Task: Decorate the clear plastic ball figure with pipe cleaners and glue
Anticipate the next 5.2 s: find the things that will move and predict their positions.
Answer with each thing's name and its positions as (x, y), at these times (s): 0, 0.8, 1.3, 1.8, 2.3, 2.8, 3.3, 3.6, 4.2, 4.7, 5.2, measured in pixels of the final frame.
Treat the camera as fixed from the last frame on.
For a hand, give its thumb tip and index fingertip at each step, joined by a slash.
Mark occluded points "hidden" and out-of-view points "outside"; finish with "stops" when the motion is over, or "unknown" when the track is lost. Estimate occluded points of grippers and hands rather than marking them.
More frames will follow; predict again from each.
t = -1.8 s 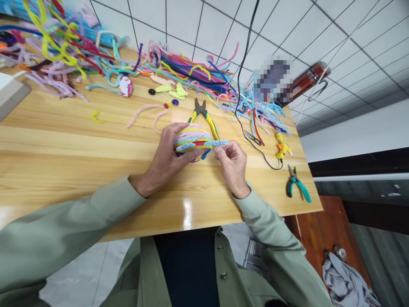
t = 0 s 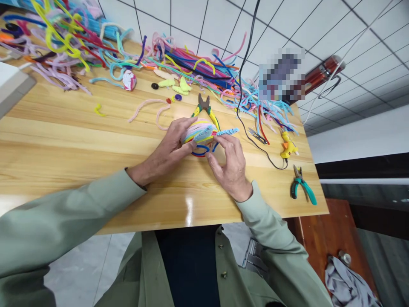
left hand: (196, 144)/(201, 119) (198, 142)/(201, 120) (197, 141)/(200, 120) (195, 142)/(201, 117) (195, 143)/(201, 117) (196, 141)/(202, 120) (196, 142)/(202, 126) (194, 142)/(203, 126) (190, 136)/(205, 121) stops
right hand: (209, 154)/(211, 136) (201, 157)/(203, 136) (200, 157)/(200, 135) (202, 156)/(202, 134) (199, 158)/(199, 138) (200, 156)/(198, 138) (202, 155)/(198, 137) (202, 154)/(197, 137) (199, 151)/(198, 136) (198, 154)/(200, 135) (197, 154)/(200, 135)

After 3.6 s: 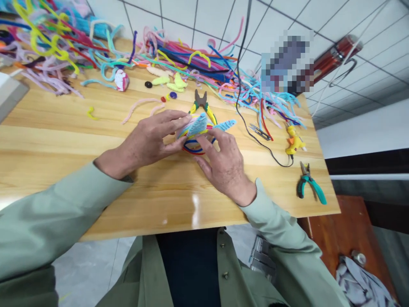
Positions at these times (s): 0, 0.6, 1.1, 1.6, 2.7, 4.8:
left hand: (189, 143)/(197, 125) (184, 136)/(198, 120) (186, 136)/(195, 123) (185, 135)/(195, 123) (184, 135)/(195, 123) (161, 149)/(180, 123)

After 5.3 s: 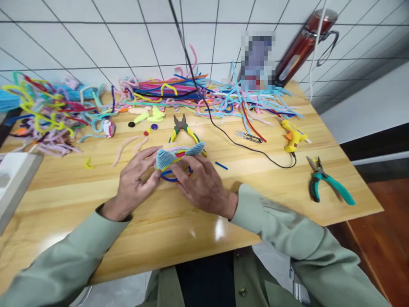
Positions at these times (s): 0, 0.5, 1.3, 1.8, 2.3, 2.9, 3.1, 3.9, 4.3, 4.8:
clear ball figure wrapped in pipe cleaners: (177, 159) (174, 161) (174, 159) (173, 159) (170, 167) (164, 164) (164, 168) (170, 168) (173, 166) (172, 173)
left hand: (160, 170)/(165, 154) (163, 168)/(167, 151) (164, 168)/(168, 150) (168, 169)/(167, 150) (171, 169)/(159, 153) (155, 164)/(152, 146) (153, 164)/(156, 149) (158, 169)/(159, 153) (131, 155)/(164, 158) (168, 173)/(166, 159)
right hand: (178, 180)/(169, 165) (180, 179)/(170, 164) (180, 177)/(169, 164) (178, 175)/(168, 163) (170, 191)/(171, 170) (178, 189)/(177, 167) (178, 185)/(174, 166) (171, 190)/(178, 164) (175, 184)/(183, 160) (173, 189)/(175, 168)

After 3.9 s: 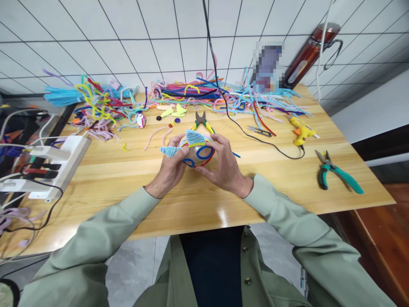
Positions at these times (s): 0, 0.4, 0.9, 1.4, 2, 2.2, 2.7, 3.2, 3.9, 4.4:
clear ball figure wrapped in pipe cleaners: (196, 148) (198, 147) (198, 153) (195, 153) (194, 153) (195, 155) (189, 159) stops
left hand: (189, 146)/(187, 137) (171, 133)/(190, 142) (196, 150)/(193, 141) (193, 149)/(189, 143) (195, 151)/(189, 144) (189, 148)/(187, 141) (191, 163)/(197, 145) (191, 160)/(191, 141) (196, 163)/(201, 147) (193, 161)/(199, 147)
right hand: (195, 167)/(204, 143) (197, 164)/(206, 143) (196, 169)/(200, 148) (195, 170)/(199, 149) (195, 169)/(198, 149) (196, 169)/(198, 149) (198, 170)/(191, 161) (196, 173)/(193, 155) (197, 172)/(192, 161) (196, 173)/(190, 163)

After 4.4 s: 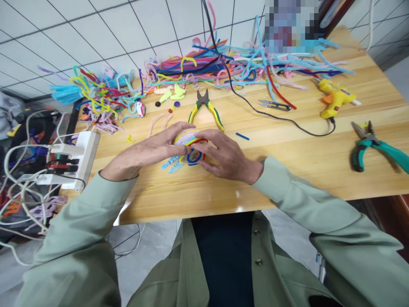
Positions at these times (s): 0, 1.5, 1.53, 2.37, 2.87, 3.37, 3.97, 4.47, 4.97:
clear ball figure wrapped in pipe cleaners: (191, 147) (192, 147) (192, 146) (190, 140) (193, 141) (192, 140) (197, 142) stops
yellow hot glue gun: (336, 99) (336, 99) (336, 99) (336, 99) (336, 99) (340, 93) (302, 76) (239, 126) (232, 130)
left hand: (192, 149)/(199, 131) (194, 146)/(200, 132) (194, 146)/(200, 132) (194, 141)/(188, 117) (196, 148)/(189, 121) (191, 147)/(188, 122) (194, 149)/(194, 123) stops
right hand: (198, 161)/(189, 151) (197, 162)/(190, 151) (197, 162)/(190, 151) (255, 111)/(253, 116) (364, 96)/(365, 105) (340, 99)/(350, 103) (272, 117)/(268, 103) (240, 143)/(244, 143) (235, 144)/(238, 146)

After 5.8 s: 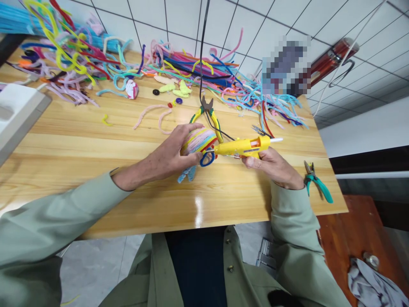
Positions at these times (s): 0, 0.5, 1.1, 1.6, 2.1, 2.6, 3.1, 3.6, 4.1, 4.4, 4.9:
yellow hot glue gun: (243, 148) (244, 146) (294, 124) (297, 138) (289, 146) stops
teal-handled pliers: (315, 182) (315, 182) (315, 182) (315, 182) (319, 181) (342, 189) (247, 180) (227, 173) (222, 172) (222, 173) (222, 168)
right hand: (243, 162)/(240, 164) (243, 161)/(243, 164) (291, 126)/(289, 136) (293, 139)/(287, 144) (300, 175)/(313, 173) (334, 188)/(328, 180) (236, 187)/(230, 174) (224, 179)/(217, 167) (226, 176)/(224, 149) (225, 175)/(224, 147) (227, 175)/(219, 154)

